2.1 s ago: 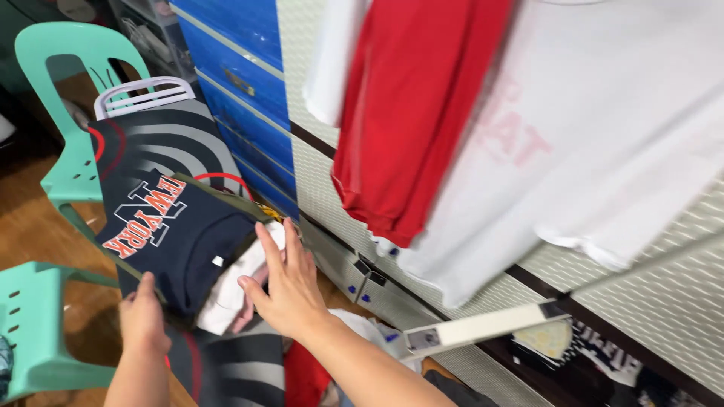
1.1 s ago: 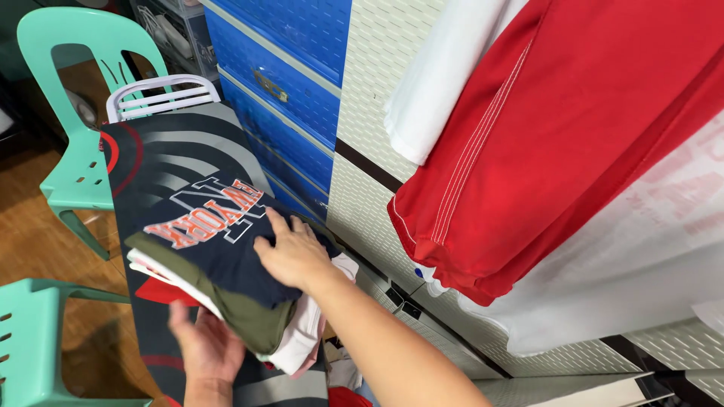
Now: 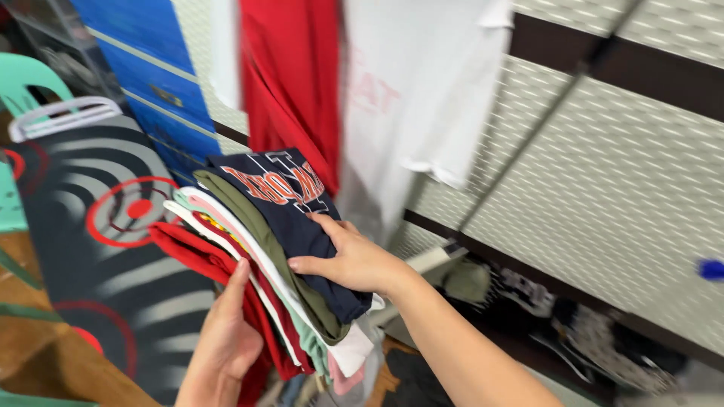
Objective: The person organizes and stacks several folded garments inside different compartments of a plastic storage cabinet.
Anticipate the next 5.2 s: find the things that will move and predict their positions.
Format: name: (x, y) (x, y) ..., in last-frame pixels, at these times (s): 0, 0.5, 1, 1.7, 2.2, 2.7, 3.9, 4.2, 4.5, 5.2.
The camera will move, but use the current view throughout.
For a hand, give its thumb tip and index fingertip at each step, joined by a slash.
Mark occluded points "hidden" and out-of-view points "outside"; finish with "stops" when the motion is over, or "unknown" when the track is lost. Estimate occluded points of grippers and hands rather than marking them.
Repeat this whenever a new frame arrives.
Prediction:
navy New York T-shirt: (288, 215) (564, 362) outside (490, 402) outside outside (560, 347) (544, 336) (541, 330) (539, 328)
olive green buttoned shirt: (271, 254) outside outside outside (477, 380) stops
stack of folded clothes with red bottom layers: (255, 283) outside outside outside (471, 393) stops
bundle of yellow-print and black striped clothes: (469, 283) (469, 283) (469, 283) (469, 283) (469, 283) (469, 283) (469, 283) (539, 329) (529, 316) (501, 289)
left hand: (245, 262)/(269, 253) outside outside (457, 386)/(453, 371) outside (483, 396)/(512, 405) (541, 339)/(544, 315) (529, 314)/(523, 294) (518, 327)/(525, 297) (528, 340)/(544, 325)
right hand: (292, 268)/(313, 215) outside/(627, 397) outside outside outside outside (582, 356)/(585, 346) (559, 350)/(580, 336) (563, 348)/(574, 331) (565, 345)/(573, 330)

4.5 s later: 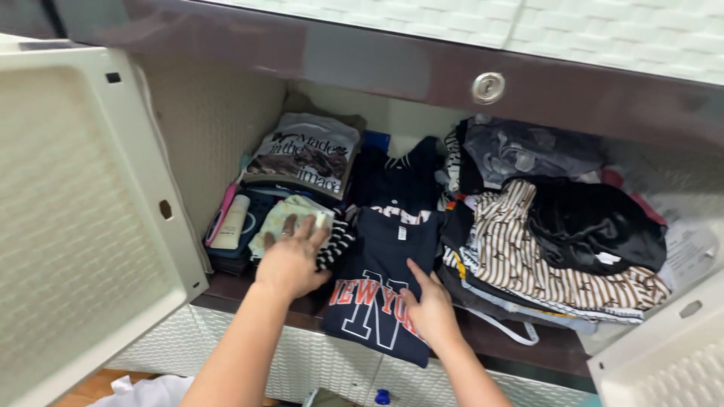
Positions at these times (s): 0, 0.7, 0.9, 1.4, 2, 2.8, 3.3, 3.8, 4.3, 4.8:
navy New York T-shirt: (382, 283) (382, 283) (387, 286) (389, 284) (391, 283) (431, 300) (409, 191) (397, 265) stops
bundle of yellow-print and black striped clothes: (300, 232) (294, 230) (294, 230) (294, 230) (294, 230) (282, 259) (287, 259) (293, 252) (270, 258) (273, 242)
left hand: (325, 277)/(325, 226) (323, 285)/(334, 242) (343, 293)/(350, 253) (350, 299)/(348, 280) (315, 265)/(318, 253) (316, 245)/(311, 226) (329, 244)/(318, 243) (286, 216)/(303, 187) (265, 245)/(257, 217) (243, 269)/(242, 250)
right hand: (402, 289)/(410, 257) (409, 287)/(414, 260) (406, 287)/(412, 259) (408, 292)/(431, 255) (416, 302)/(438, 274) (444, 287)/(439, 288) (427, 190)/(427, 181) (314, 251)/(334, 253) (271, 236)/(292, 247) (289, 235)/(312, 239)

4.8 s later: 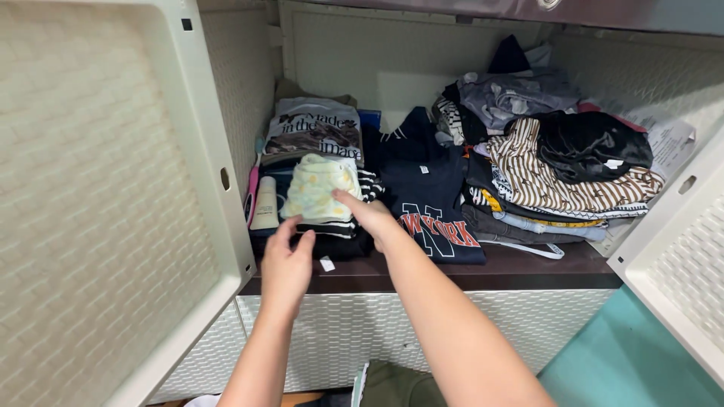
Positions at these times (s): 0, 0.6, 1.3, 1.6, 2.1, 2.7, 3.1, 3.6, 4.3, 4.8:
bundle of yellow-print and black striped clothes: (326, 201) (332, 205) outside outside (579, 366) stops
blue case with pink toothbrush and cream tube: (265, 207) (265, 207) (265, 207) (265, 207) (265, 207) (265, 207) (265, 197) (263, 191) (521, 347) outside
left hand: (303, 232)/(295, 217) (319, 234)/(316, 230) outside/(459, 381) outside/(446, 381) (399, 252)/(409, 253) (352, 221)/(357, 222) (282, 223)/(264, 201) (267, 182)/(245, 188) (503, 328)/(486, 329) outside
right hand: (335, 195)/(347, 203) (348, 213)/(348, 199) outside outside (465, 254)/(465, 230) (391, 230)/(390, 206) (312, 205)/(304, 208) (257, 193)/(238, 200) (528, 368)/(514, 331) outside

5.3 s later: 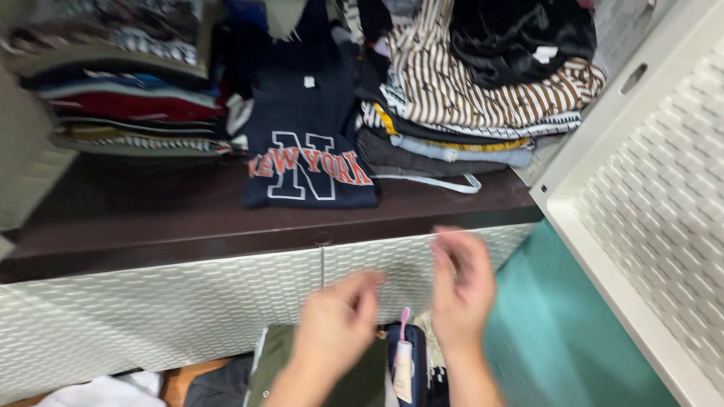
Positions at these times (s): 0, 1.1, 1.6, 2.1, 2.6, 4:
navy New York T-shirt: (308, 145) (262, 209) (217, 59) (209, 55) (177, 29) (177, 29)
stack of shirts topped by a grey 'Made in the image' tee: (130, 79) (130, 79) (130, 79) (130, 79) (130, 79) (104, 59)
left hand: (368, 294)/(378, 279) (202, 202)/(173, 175) (148, 20)/outside (191, 150)/(206, 144) (107, 148)/(128, 141) (39, 86)/(78, 56)
right hand: (436, 254)/(440, 239) (297, 194)/(318, 159) (260, 3)/outside (273, 120)/(236, 85) (271, 106)/(237, 70) outside

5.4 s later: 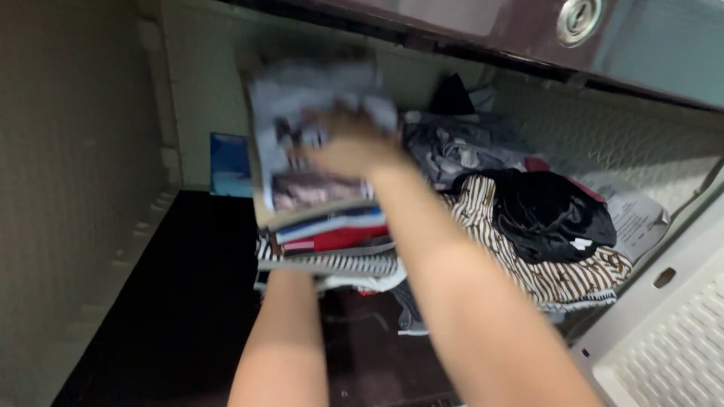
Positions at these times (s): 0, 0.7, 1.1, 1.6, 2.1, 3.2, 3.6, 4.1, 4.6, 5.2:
stack of shirts topped by a grey 'Made in the image' tee: (322, 170) (311, 203) (292, 200) (173, 193) (187, 191) (146, 215) stops
pile topped by a navy lettered jersey: (362, 280) (342, 293) (311, 302) (255, 294) (240, 297) (225, 289) stops
left hand: (309, 187)/(312, 190) (273, 232)/(285, 249) (236, 246)/(244, 249) (210, 262)/(151, 209) (236, 234)/(217, 191) outside outside outside outside outside
right hand: (288, 155)/(306, 110) (325, 237)/(357, 173) (305, 262)/(344, 185) (223, 223)/(259, 165) (293, 218)/(264, 230) outside outside outside outside outside

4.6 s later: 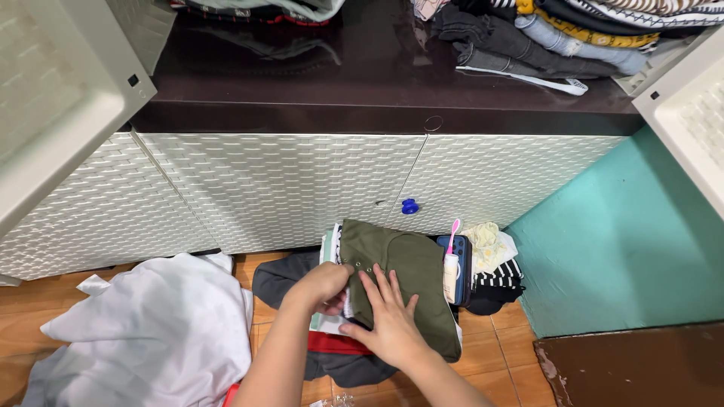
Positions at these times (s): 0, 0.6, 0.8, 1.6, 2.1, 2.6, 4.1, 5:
olive green buttoned shirt: (398, 285) (413, 249) (448, 191) outside outside outside stops
folded white and mint garments: (333, 321) (333, 321) hidden hidden hidden hidden (383, 296) (490, 148)
left hand: (351, 270)/(348, 292) (401, 247)/(417, 234) (418, 190)/(431, 156) outside outside outside (340, 292)/(327, 286) (228, 145)/(297, 113)
right hand: (346, 330)/(362, 273) (433, 265)/(448, 231) (529, 173)/(493, 149) outside outside outside (383, 330)/(358, 351) (530, 218)/(507, 210)

